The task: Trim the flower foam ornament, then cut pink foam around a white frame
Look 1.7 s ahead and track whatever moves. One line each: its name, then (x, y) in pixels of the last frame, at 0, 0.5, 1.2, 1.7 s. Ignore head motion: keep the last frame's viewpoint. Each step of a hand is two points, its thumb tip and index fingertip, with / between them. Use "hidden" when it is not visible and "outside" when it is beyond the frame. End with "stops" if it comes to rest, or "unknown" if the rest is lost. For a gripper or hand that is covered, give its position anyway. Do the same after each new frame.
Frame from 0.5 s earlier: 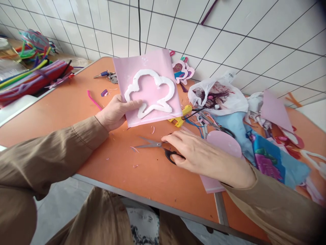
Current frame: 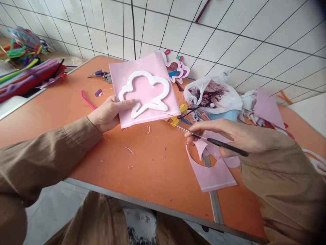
pink foam sheet with white frame: (145, 90) (147, 94) stops
black-handled scissors: (205, 139) (200, 133) (190, 133) (190, 133)
left hand: (139, 100)/(140, 98) (143, 104)/(142, 103) (143, 107)/(143, 104) (143, 107)/(143, 105)
right hand: (187, 142)/(181, 132) (203, 142)/(183, 131) (190, 145)/(178, 135) (189, 146)/(177, 134)

